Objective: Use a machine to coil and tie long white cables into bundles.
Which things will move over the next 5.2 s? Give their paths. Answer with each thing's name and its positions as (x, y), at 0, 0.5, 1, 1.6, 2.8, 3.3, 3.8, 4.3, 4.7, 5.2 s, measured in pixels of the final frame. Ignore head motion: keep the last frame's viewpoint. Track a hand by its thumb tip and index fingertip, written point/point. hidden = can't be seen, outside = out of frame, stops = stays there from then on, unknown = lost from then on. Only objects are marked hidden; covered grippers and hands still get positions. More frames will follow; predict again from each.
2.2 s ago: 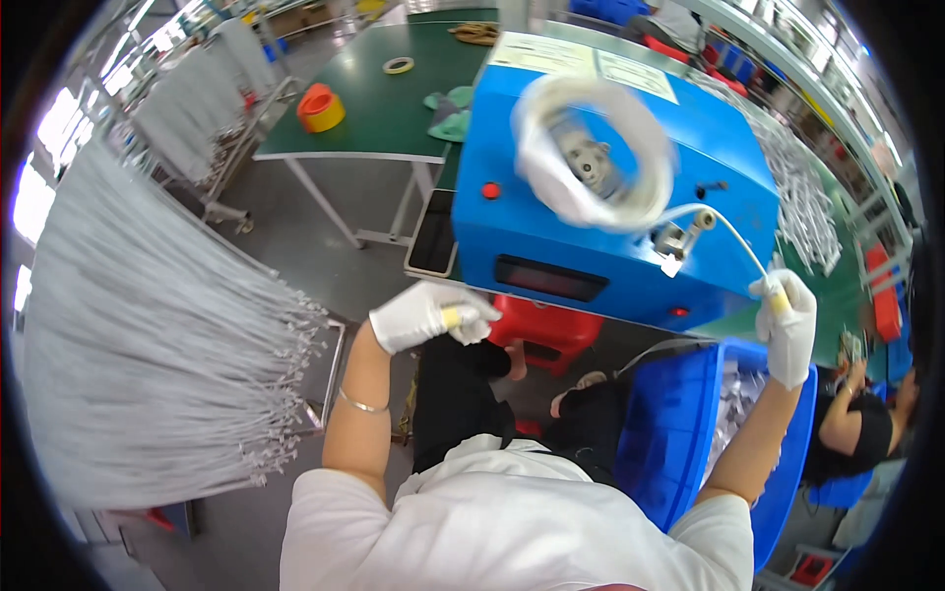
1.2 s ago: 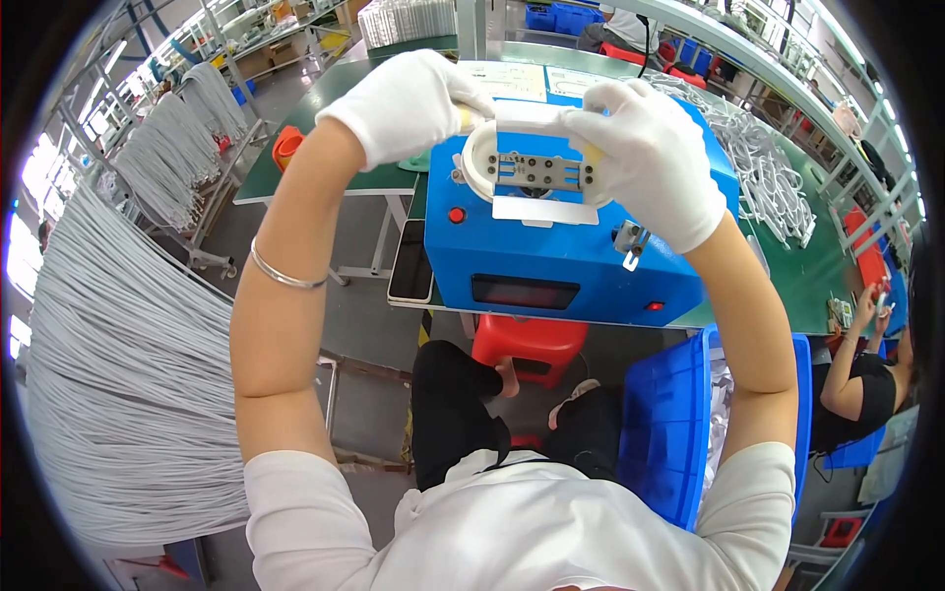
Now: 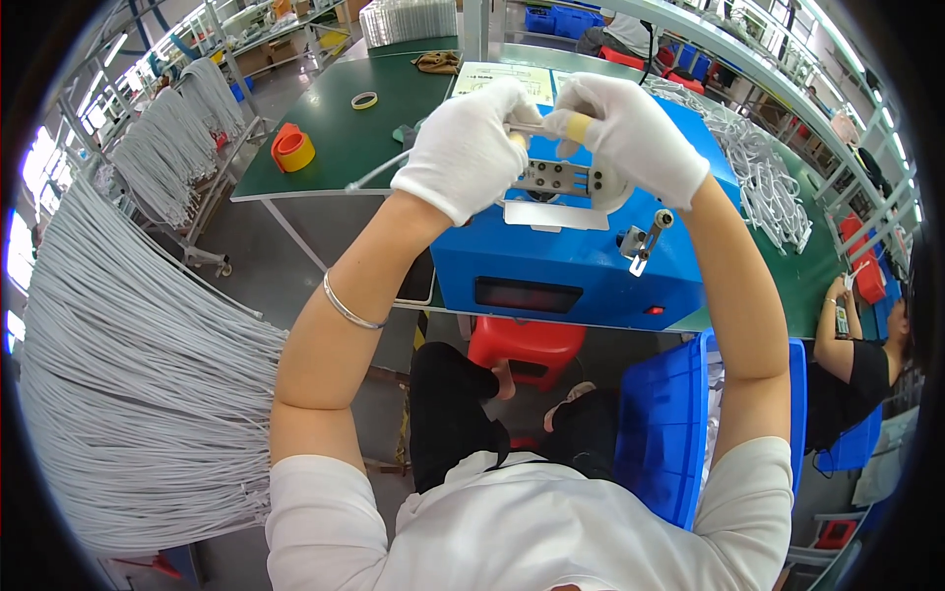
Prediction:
long white cable: (534, 130) (671, 96) (756, 251) (756, 251) hidden hidden hidden hidden hidden hidden
white paper sleeve: (555, 217) (668, 188) (758, 264) (758, 264) hidden hidden hidden hidden hidden hidden
white paper sleeve: hidden hidden hidden (731, 339) (558, 217) stops
long white cable: hidden hidden hidden hidden hidden (232, 302) (426, 389) (519, 267) (702, 271) (692, 213)
left hand: (530, 134)/(522, 121) (460, 106)/(452, 92) (322, 175)/(329, 163) (605, 241)/(601, 208) (407, 238)/(397, 230) (334, 335)/(332, 329) (514, 356)/(521, 338) (463, 143)/(466, 129) (419, 189)/(425, 179) (386, 208)/(394, 197)
right hand: (563, 121)/(560, 124) (705, 111)/(683, 113) (714, 370)/(715, 368) (766, 326)/(761, 270) (711, 281)/(701, 252) (534, 405)/(526, 390) (531, 338)/(521, 342) (529, 314)/(515, 338) (725, 275)/(713, 291) (729, 222)/(719, 232)

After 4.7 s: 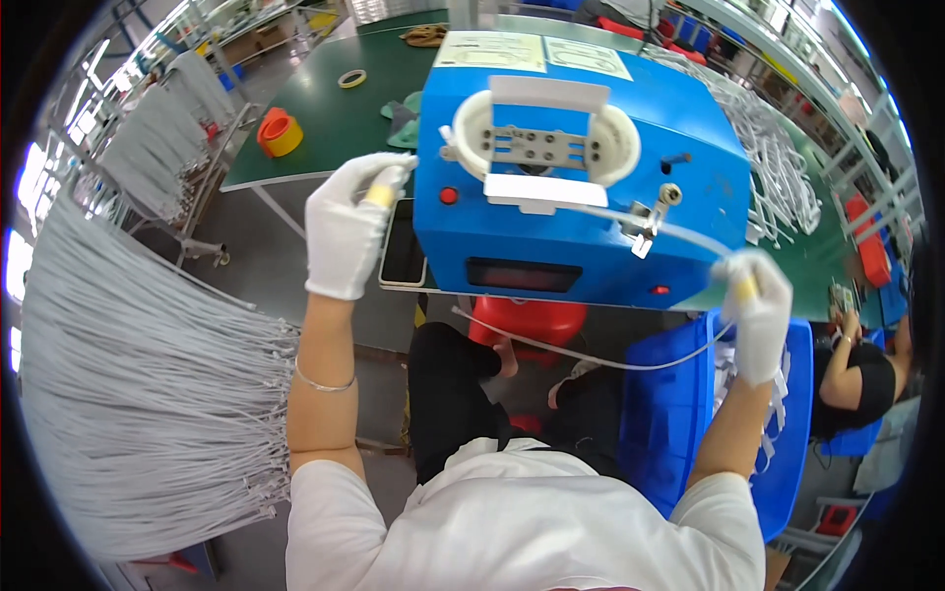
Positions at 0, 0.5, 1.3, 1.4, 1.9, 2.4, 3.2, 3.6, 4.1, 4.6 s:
white paper sleeve: (545, 192) (545, 192) (545, 192) (545, 192) (549, 191) (549, 191) (549, 187) (612, 134) (751, 232) (751, 232)
long white cable: (709, 247) (704, 186) (628, 143) (620, 141) (467, 135) (541, 97) (528, 96) (652, 46) (761, 214) (761, 214)
left hand: (396, 168)/(404, 156) (362, 191)/(371, 178) (543, 41)/(570, 33) (586, 56)/(607, 54) (464, 102)/(479, 97) (508, 102)/(507, 99) (511, 93)/(486, 111) (359, 71)/(388, 68) (306, 198)/(319, 188) (376, 207)/(380, 197)
right hand: (735, 255)/(722, 272) (739, 197)/(728, 207) (663, 73)/(663, 69) (615, 36)/(614, 26) (597, 124)/(583, 100) (552, 72)/(549, 86) (539, 91)/(560, 93) (697, 65)/(681, 67) (714, 357)/(718, 353) (695, 360)/(707, 348)

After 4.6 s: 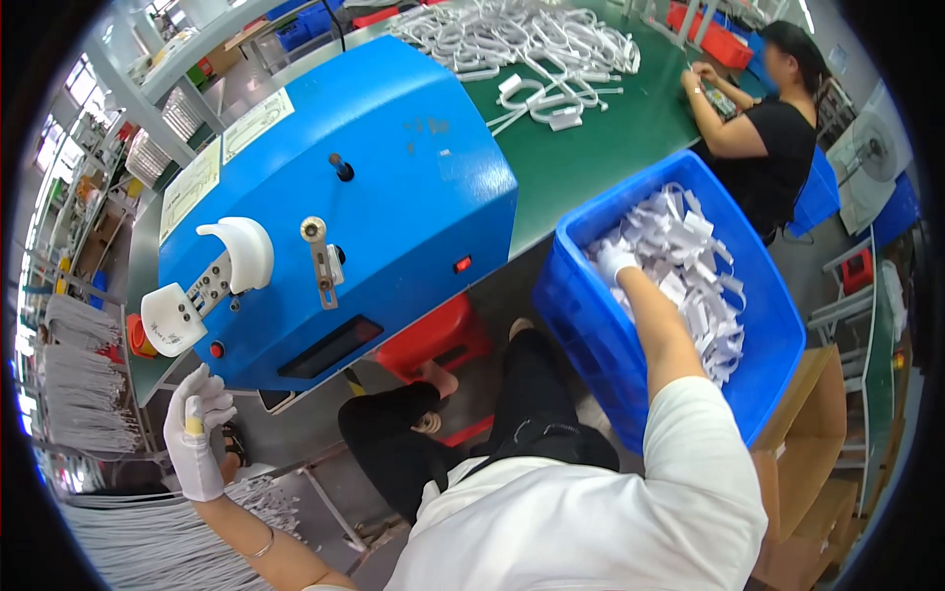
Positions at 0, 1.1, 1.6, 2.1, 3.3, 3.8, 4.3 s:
white paper sleeve: hidden (375, 380) (212, 346) (233, 328) (238, 319) stops
long white cable: hidden hidden hidden hidden (294, 494) (304, 466) (321, 469)
left hand: (186, 392)/(199, 368) (299, 333)/(291, 289) (163, 307)/(139, 286) (174, 311)/(167, 303) (396, 432)/(403, 430) (234, 363)/(233, 347) (177, 297)/(178, 282)
right hand: (603, 265)/(609, 245) (470, 383)/(464, 326) (261, 192)/(265, 178) (254, 209)/(264, 197) (401, 424)/(382, 399) (309, 400)/(324, 424) (336, 389)/(344, 411)

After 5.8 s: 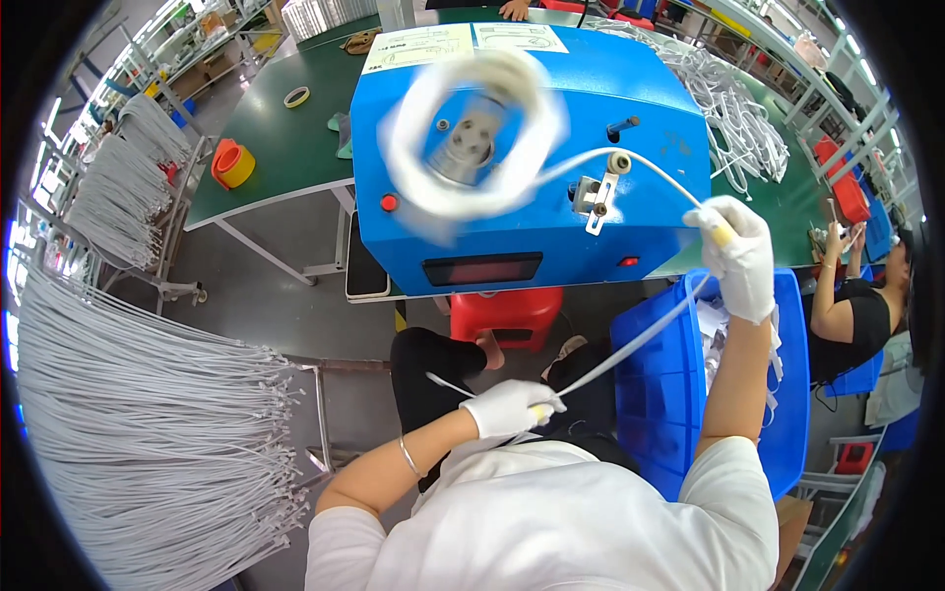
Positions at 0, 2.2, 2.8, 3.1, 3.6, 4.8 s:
white paper sleeve: (436, 207) (509, 176) (499, 187) (681, 88) (697, 149) (697, 149)
long white cable: (657, 170) (471, 86) (458, 88) (717, 91) (702, 163) (702, 163)
left hand: (550, 413)/(558, 410) (437, 97)/(438, 83) (362, 92)/(383, 125) (302, 152)/(304, 108) (355, 440)/(344, 440) (391, 373)/(393, 373)
right hand: (701, 208)/(694, 218) (482, 83)/(484, 77) (515, 70)/(499, 78) (750, 102)/(735, 89) (751, 444)/(744, 456) (765, 378)/(765, 381)

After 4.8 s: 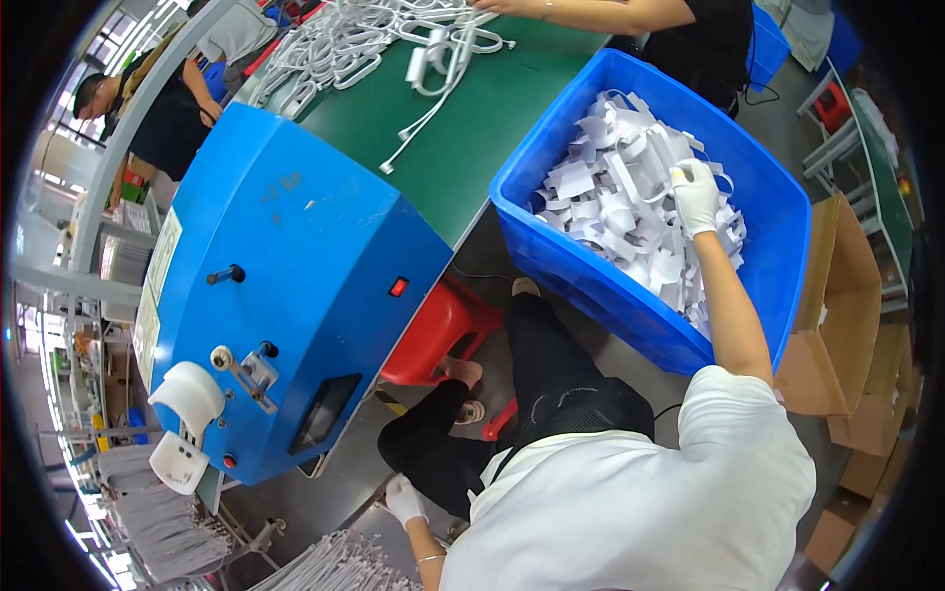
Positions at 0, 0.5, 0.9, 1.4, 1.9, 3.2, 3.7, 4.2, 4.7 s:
white paper sleeve: hidden hidden (476, 184) (248, 540) (210, 470) (217, 454) stops
long white cable: hidden hidden hidden hidden hidden outside (343, 562) (310, 548) (373, 551)
left hand: (403, 477)/(405, 474) (443, 423)/(440, 412) (431, 395)/(425, 385) (236, 483)/(186, 472) (162, 453)/(153, 444) (300, 558)/(299, 556) (401, 468)/(418, 468) (349, 476)/(349, 459) (172, 466)/(164, 455)
right hand: (673, 169)/(677, 169) (599, 211)/(603, 199) (533, 219)/(530, 205) (254, 425)/(230, 445) (168, 374)/(166, 351) (425, 459)/(423, 457) (378, 474)/(367, 445) (327, 451)/(338, 450) (280, 472)/(307, 484)

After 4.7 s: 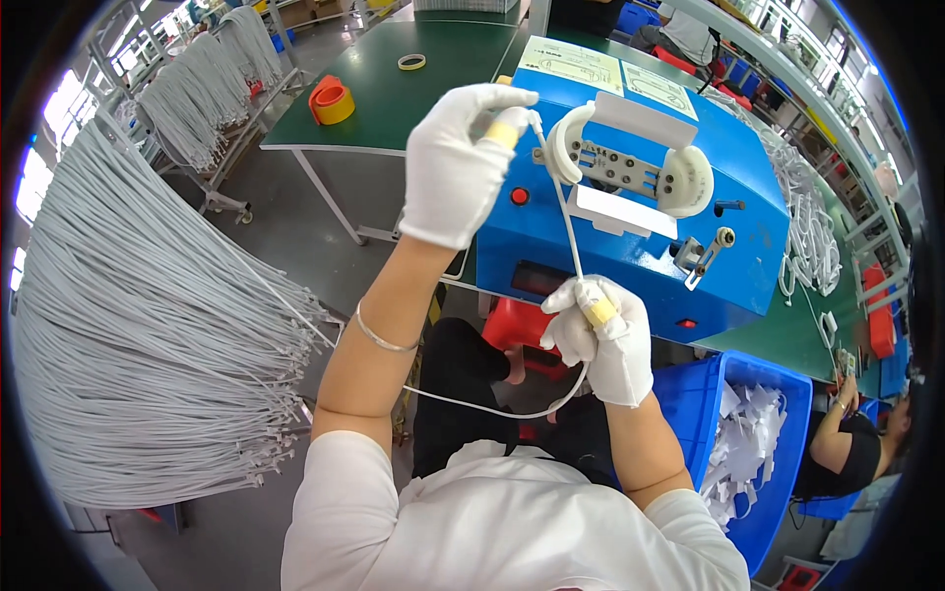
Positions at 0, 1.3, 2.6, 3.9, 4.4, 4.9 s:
white paper sleeve: (623, 213) (623, 213) (603, 210) (601, 208) (583, 239) (781, 281)
long white cable: (532, 414) (769, 247) (525, 134) (596, 114) (603, 100) (790, 286)
left hand: (514, 112)/(522, 100) (473, 383)/(468, 378) (546, 90)/(557, 94) (590, 118)/(590, 104) (547, 88)/(535, 74) (363, 152)/(368, 130)
right hand: (584, 281)/(553, 306) (801, 269)/(785, 278) (675, 145)/(658, 125) (636, 119)/(639, 116) (718, 146)/(714, 141) (744, 374)/(743, 369)

